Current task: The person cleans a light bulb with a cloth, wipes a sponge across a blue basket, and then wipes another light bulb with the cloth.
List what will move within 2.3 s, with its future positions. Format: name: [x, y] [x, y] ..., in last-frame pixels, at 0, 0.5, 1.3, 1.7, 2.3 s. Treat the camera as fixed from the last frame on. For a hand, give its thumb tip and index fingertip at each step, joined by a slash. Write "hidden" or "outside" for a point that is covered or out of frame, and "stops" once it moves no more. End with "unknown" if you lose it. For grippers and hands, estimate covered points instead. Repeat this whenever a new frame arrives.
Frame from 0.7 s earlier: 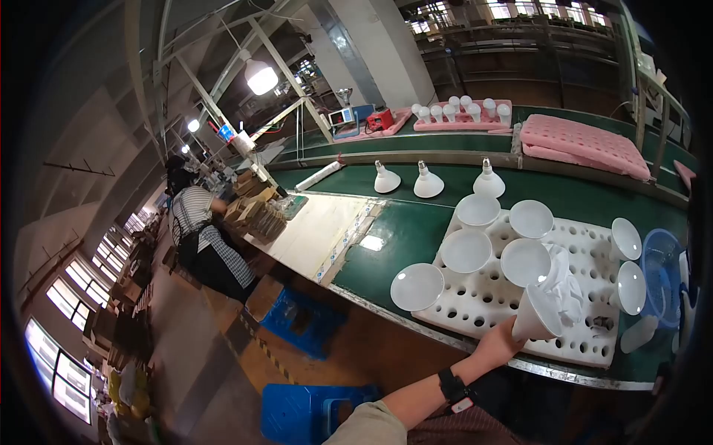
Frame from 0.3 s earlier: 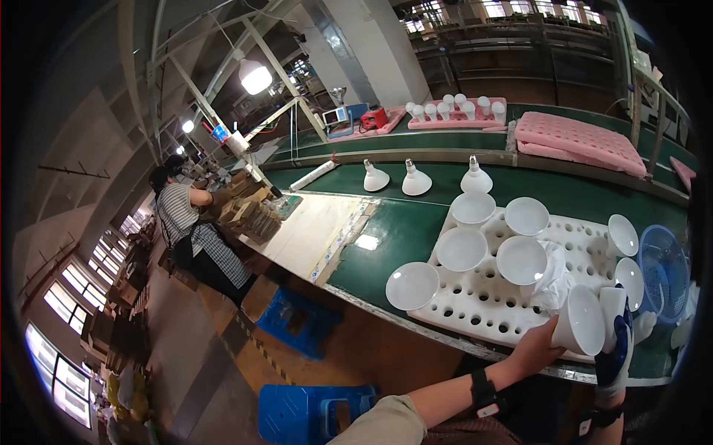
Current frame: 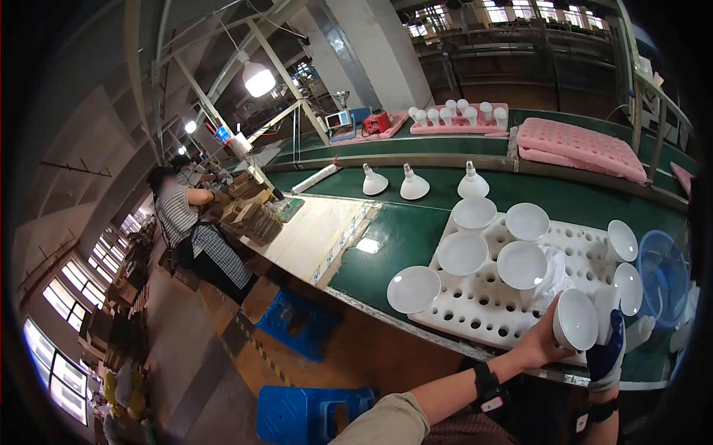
white cone-shaped light bulb: [573, 320] [580, 313] [560, 331] [552, 325] [559, 342]
left hand: [571, 352]/[562, 289] [580, 341]/[566, 274] [551, 361]/[562, 296] [554, 351]/[546, 298] [550, 327]/[550, 328]
right hand: [604, 328]/[611, 306] [615, 320]/[618, 299] [597, 323]/[599, 294] [593, 350]/[595, 320] [575, 360]/[578, 331]

